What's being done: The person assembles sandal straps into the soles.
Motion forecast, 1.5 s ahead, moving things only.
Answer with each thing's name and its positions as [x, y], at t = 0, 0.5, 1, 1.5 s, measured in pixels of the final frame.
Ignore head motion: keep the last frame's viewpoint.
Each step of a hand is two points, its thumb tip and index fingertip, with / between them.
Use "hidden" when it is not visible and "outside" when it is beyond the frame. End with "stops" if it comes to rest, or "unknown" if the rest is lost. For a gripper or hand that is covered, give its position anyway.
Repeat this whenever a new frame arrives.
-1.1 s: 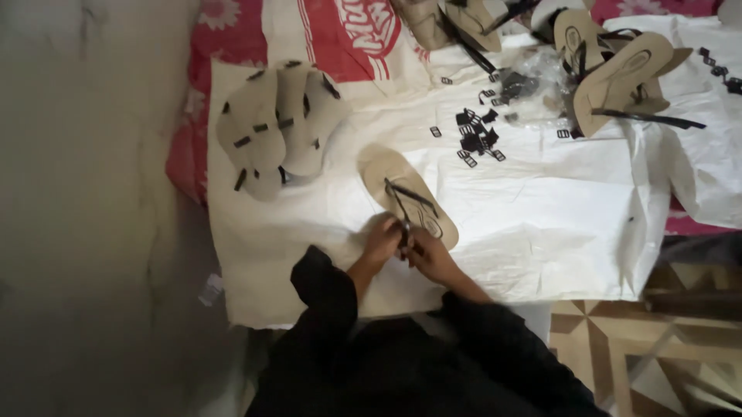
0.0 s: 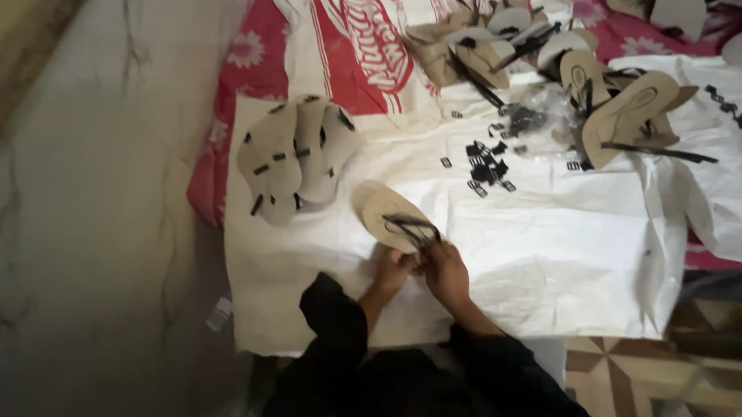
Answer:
right hand: [422, 260]/[425, 250] [439, 255]/[443, 246] stops

